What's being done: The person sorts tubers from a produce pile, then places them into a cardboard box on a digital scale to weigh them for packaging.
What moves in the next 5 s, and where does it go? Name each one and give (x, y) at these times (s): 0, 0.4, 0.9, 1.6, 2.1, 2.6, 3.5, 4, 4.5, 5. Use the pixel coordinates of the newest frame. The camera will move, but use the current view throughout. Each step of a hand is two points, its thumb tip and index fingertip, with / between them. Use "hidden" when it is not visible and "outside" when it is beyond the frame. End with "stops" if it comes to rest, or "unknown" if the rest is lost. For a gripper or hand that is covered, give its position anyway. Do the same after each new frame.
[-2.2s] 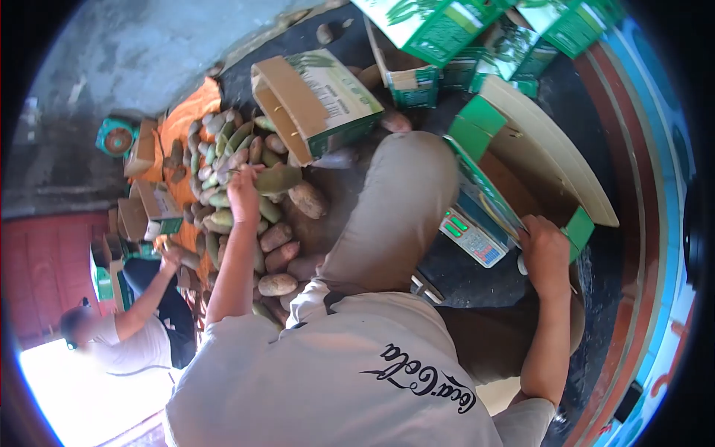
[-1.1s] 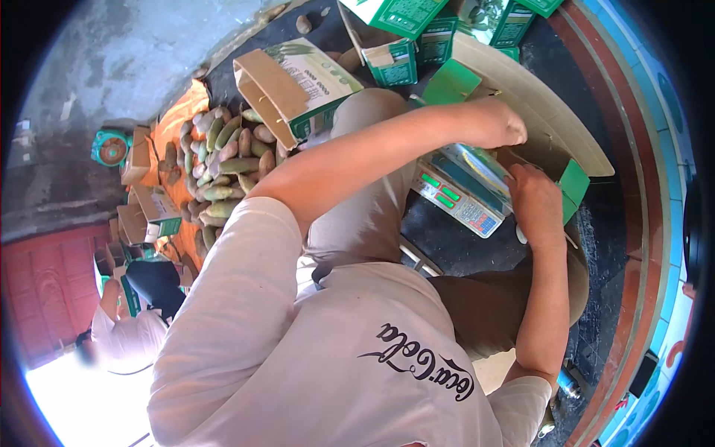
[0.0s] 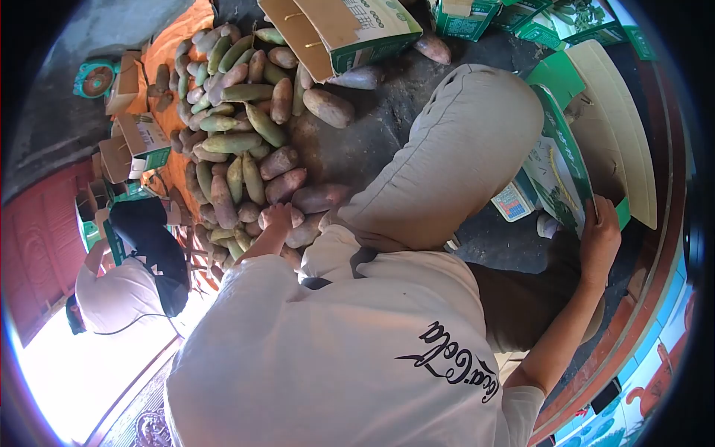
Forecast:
small pinkish-brown tuber: (281, 217) (285, 214) (280, 145) (629, 161) hidden hidden hidden hidden hidden hidden
large purple tuber with a pink tip: (320, 198) (320, 198) (320, 198) (320, 198) (320, 198) (320, 198) (320, 198) (325, 193) (323, 194) (340, 113)
open cardboard box with green flaps: (583, 145) (581, 147) (588, 149) (605, 175) (599, 160) (589, 149) (580, 138) (581, 137) (578, 137) (603, 144)
left hand: (287, 222)/(287, 208) (290, 224)/(286, 204) (293, 149)/(267, 132) (601, 160)/(605, 98) (555, 90)/(554, 68) (296, 185)/(291, 179) (314, 209)/(316, 180) (313, 210)/(319, 175) (326, 206)/(318, 176) (330, 129)/(320, 93)
right hand: (593, 201)/(595, 198) (593, 198)/(595, 198) (592, 203)/(594, 201) (592, 212)/(593, 213) (589, 207)/(591, 211) (591, 204)/(595, 202) stops

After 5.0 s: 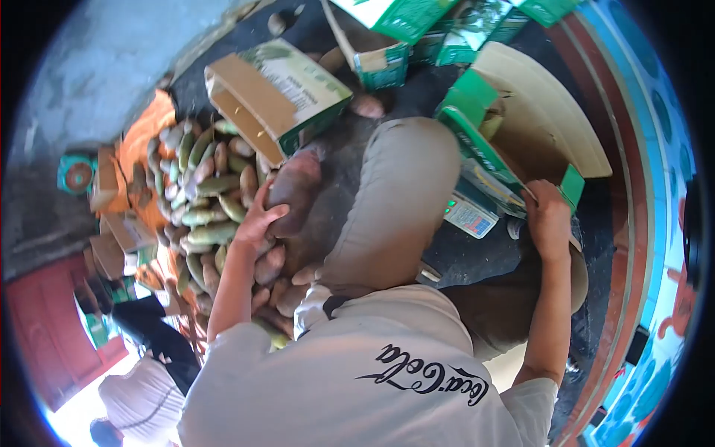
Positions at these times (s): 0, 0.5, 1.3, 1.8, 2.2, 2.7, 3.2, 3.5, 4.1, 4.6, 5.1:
large purple tuber with a pink tip: (294, 192) (460, 68) (509, 154) stops
reddish-brown tuber: hidden hidden hidden hidden (298, 292) (298, 292) (300, 294) (297, 289) (289, 145) (512, 116) hidden
open cardboard box with green flaps: (520, 134) (536, 149) (535, 147) (529, 137) (517, 136) (509, 136) (509, 137) (509, 134) (528, 151) (541, 178) (523, 148)
left hand: (288, 208)/(275, 178) (483, 93)/(449, 33) (535, 166)/(562, 123) (315, 162)/(313, 146) (293, 268)/(289, 259) (307, 304)/(299, 282) (297, 309)/(286, 285) (301, 303)/(286, 286) (287, 173)/(262, 147) (533, 131)/(527, 90) (504, 110)/(501, 88)
right hand: (530, 194)/(532, 191) (534, 199)/(535, 201) (527, 201)/(532, 199) (531, 192)/(536, 192) (530, 189)/(534, 190) (529, 186)/(532, 185) (529, 186)/(532, 185) (529, 186)/(532, 186) (530, 197)/(535, 194) (539, 343)/(544, 343) (376, 359)/(386, 354)

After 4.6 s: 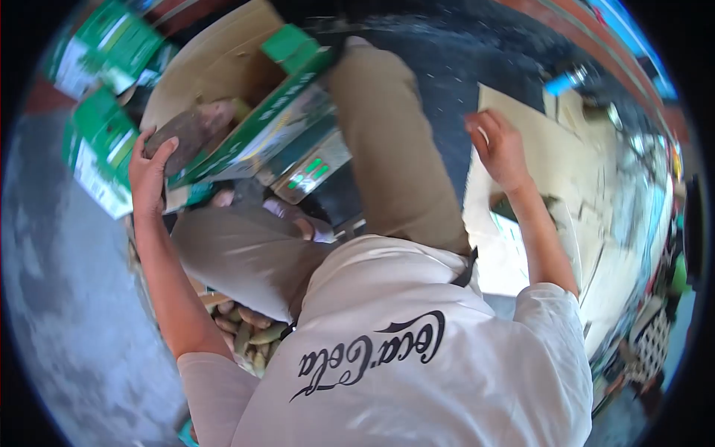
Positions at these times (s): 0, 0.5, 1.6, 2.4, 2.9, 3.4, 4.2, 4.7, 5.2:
reddish-brown tuber: (190, 131) hidden (236, 119) stops
white and green cardboard box with brown flaps: (189, 280) (189, 280) (189, 280) (188, 272) (191, 272) (187, 325) (194, 324) stops
left hand: (174, 140)/(159, 128) (196, 126)/(186, 119) (145, 269)/(144, 261) (202, 290)/(200, 299) (185, 294)/(187, 295) (181, 331)/(183, 336) (190, 326)/(170, 334) (192, 286)/(176, 290) (209, 258)/(197, 260)
right hand: (469, 130)/(472, 121) (450, 293)/(454, 279) (458, 246)/(454, 243) (447, 11)/(441, 12) (241, 58)/(239, 57) (245, 70)/(239, 70) (244, 80)/(241, 77) (251, 73)/(249, 73) (254, 70)/(254, 70)

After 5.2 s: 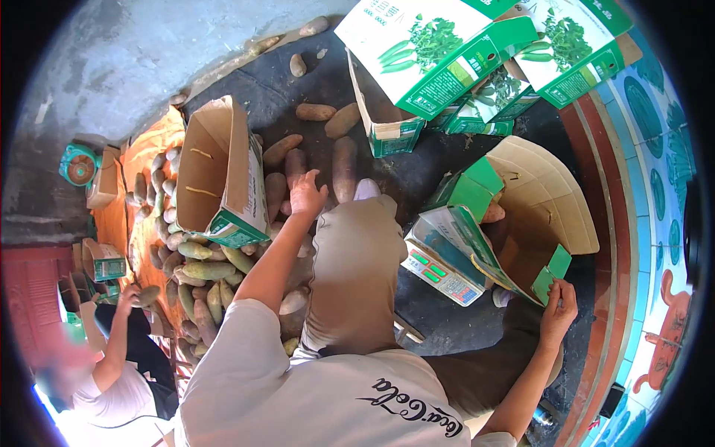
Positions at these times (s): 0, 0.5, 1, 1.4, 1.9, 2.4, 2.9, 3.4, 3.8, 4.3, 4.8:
tan oval tuber: (343, 120) (343, 120) (343, 120) (342, 121) (334, 133) (371, 182) (319, 175) (343, 143) (513, 212) (512, 251) (512, 251)
long reddish tuber: (344, 169) (344, 169) (344, 169) (344, 169) (344, 169) (355, 159) (327, 171) stops
open cardboard box with green flaps: (508, 221) (508, 227) (508, 227) (508, 227) (508, 227) (508, 227) (508, 227) (514, 222) (526, 217) (522, 222) (512, 216)
left hand: (323, 188)/(315, 170) (342, 165)/(334, 149) (342, 135)/(324, 122) (350, 136)/(329, 124) (340, 145)/(318, 134) (372, 192)/(355, 172) (330, 181)/(301, 174) (365, 167)/(338, 146) (520, 252)/(519, 206) (519, 228)/(529, 183) (303, 209)/(297, 200)
right hand: (558, 285)/(556, 282) (587, 288)/(585, 285) (600, 282)/(596, 281) (595, 273)/(591, 275) (593, 277)/(589, 277) (587, 276)/(583, 276) (579, 277)/(576, 275) (554, 279)/(555, 276) (545, 286)/(546, 284) (543, 283)/(543, 282) (550, 276)/(549, 276)

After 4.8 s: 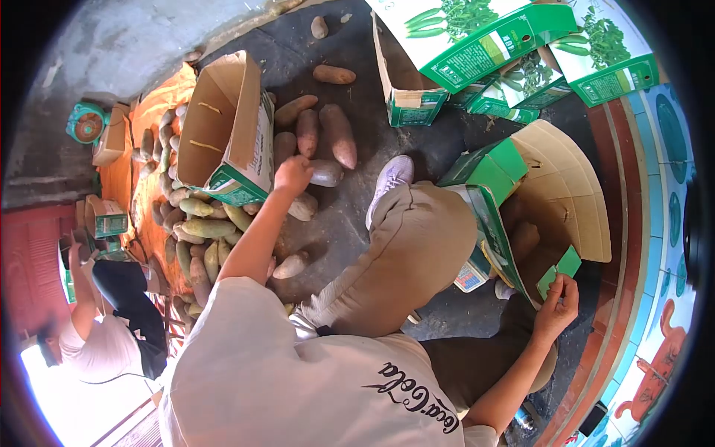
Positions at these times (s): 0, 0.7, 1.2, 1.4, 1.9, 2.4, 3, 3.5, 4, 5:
greyish-purple tuber: (320, 172) (320, 172) (317, 176) (323, 174) (328, 148) (510, 110) (511, 226) stops
open cardboard box with green flaps: (528, 207) (522, 215) (522, 216) (523, 215) (527, 217) (534, 218) (535, 223) (532, 218) (533, 215) (526, 215)
left hand: (311, 171)/(305, 161) (320, 179)/(330, 157) (326, 186)/(335, 158) (332, 187)/(331, 154) (338, 148)/(305, 120) (572, 191)/(564, 66) (575, 230)/(616, 173) (331, 145)/(317, 110) (258, 155)/(243, 132) (299, 201)/(277, 208)
right hand: (560, 277)/(559, 277) (560, 275)/(558, 274) (560, 270)/(557, 270) (559, 270)/(557, 269) (559, 277)/(561, 277) (559, 291)/(560, 294) (562, 298)/(562, 301) (555, 296)/(556, 296) (555, 290)/(555, 290) (559, 282)/(558, 280)

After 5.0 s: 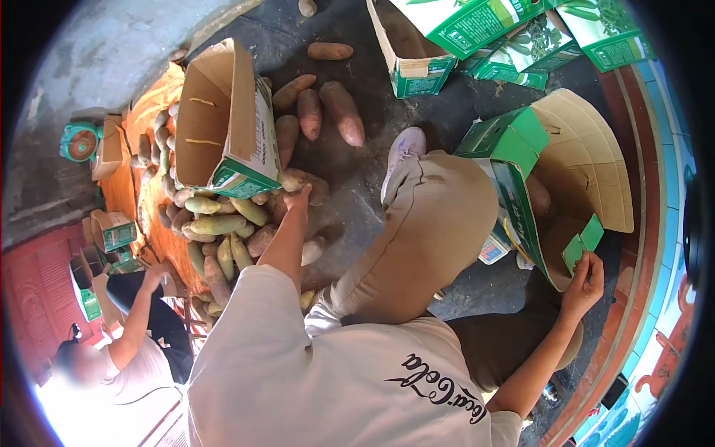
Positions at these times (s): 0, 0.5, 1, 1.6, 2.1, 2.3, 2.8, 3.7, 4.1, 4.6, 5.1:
large mottled brown tuber: (304, 186) (310, 193) (326, 192) (473, 59) (524, 192) (524, 211) stops
open cardboard box with green flaps: (547, 184) (545, 183) (563, 190) (584, 230) (595, 254) (592, 257) (585, 251) (575, 232) (572, 226) (585, 238) (582, 219)
left hand: (309, 184)/(287, 195) (320, 191)/(297, 198) (330, 201)/(314, 196) (562, 169)/(535, 55) (549, 247)/(580, 214) (552, 252)/(589, 225) (579, 177)/(590, 152) (465, 74)/(471, 64) (543, 179)/(550, 162) (528, 266)/(552, 258) (509, 225)/(522, 221)
right hand: (586, 255)/(585, 253) (585, 250)/(584, 247) (585, 259)/(586, 257) (593, 278)/(593, 278) (600, 291)/(600, 290) (600, 290)/(599, 288) (598, 285)/(598, 283) (597, 279)/(596, 278) (595, 281)/(597, 279) (627, 267)/(625, 264) (627, 190)/(633, 182)

